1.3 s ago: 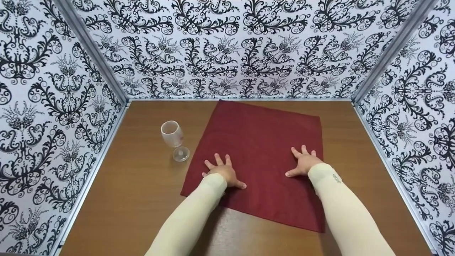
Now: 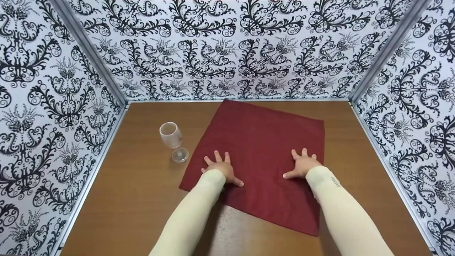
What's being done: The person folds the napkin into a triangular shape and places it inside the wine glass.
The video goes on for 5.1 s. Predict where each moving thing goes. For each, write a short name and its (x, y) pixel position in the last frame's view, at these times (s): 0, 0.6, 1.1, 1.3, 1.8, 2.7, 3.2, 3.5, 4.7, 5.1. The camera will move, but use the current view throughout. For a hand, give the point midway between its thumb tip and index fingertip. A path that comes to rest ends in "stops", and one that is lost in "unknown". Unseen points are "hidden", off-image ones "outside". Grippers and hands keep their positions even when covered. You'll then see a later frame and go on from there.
left hand: (236, 170) (236, 167) (236, 166) (236, 167) (239, 172) (238, 169) (238, 169) (237, 168) (227, 164) (228, 164)
right hand: (290, 165) (290, 165) (289, 166) (292, 164) (295, 162) (296, 164) (296, 165) (296, 166) (300, 163) (301, 164)

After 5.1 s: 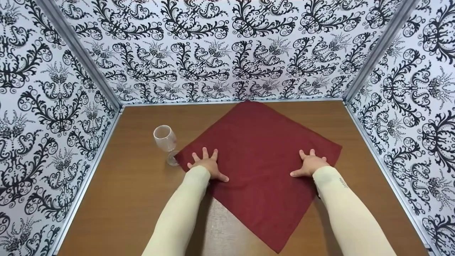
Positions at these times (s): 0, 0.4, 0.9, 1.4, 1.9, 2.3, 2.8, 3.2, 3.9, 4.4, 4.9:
left hand: (223, 166) (224, 165) (238, 192) (235, 199) (234, 197) (228, 200) (228, 197) (228, 191) (227, 169) (227, 161) (228, 164)
right hand: (297, 164) (298, 164) (292, 180) (296, 201) (296, 200) (296, 198) (297, 197) (298, 193) (298, 170) (295, 163) (294, 166)

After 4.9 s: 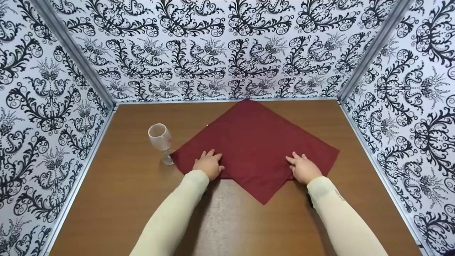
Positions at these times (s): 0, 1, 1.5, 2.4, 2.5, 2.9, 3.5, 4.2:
left hand: (224, 163) (236, 182) (236, 179) (249, 185) (250, 188) (247, 175) (248, 158) (246, 153)
right hand: (290, 164) (281, 187) (279, 184) (272, 193) (272, 194) (270, 180) (266, 155) (264, 154)

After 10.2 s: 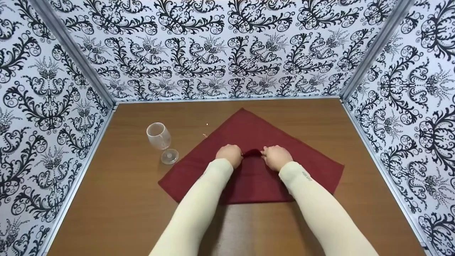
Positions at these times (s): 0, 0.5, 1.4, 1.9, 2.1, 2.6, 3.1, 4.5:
left hand: (242, 159) (240, 155) (241, 158) (239, 153) stops

